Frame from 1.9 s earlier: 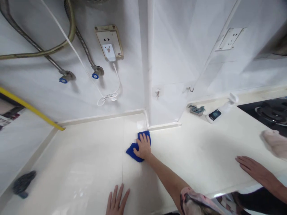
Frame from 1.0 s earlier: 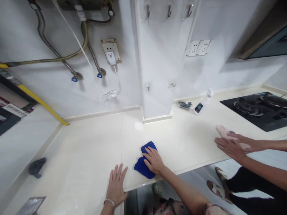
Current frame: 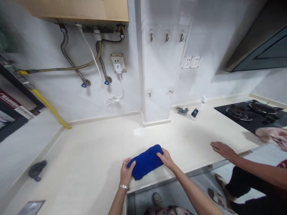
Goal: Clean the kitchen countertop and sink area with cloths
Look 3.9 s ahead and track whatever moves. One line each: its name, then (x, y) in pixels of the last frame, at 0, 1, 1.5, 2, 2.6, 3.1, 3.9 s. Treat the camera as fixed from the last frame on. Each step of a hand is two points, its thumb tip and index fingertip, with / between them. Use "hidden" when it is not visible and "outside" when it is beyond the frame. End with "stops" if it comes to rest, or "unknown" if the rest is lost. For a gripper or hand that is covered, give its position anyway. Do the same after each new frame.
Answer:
blue cloth: (145, 162) (146, 169) (144, 171) (144, 170) (138, 174) (137, 172) (155, 133)
left hand: (134, 161)/(131, 160) (139, 176)/(131, 167) (135, 173)/(129, 167) (125, 181)/(119, 175) (125, 199)/(116, 182) (129, 190)/(125, 171) (128, 193)/(126, 172)
right hand: (156, 152)/(156, 153) (155, 160)/(157, 162) (155, 159)/(156, 161) (154, 152)/(153, 150) (142, 159)/(140, 151) (133, 179)/(131, 167) (151, 132)/(155, 128)

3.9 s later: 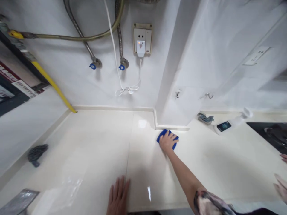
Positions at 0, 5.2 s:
blue cloth: (168, 139) (154, 182)
right hand: (163, 136)/(168, 132) (146, 191)/(146, 174)

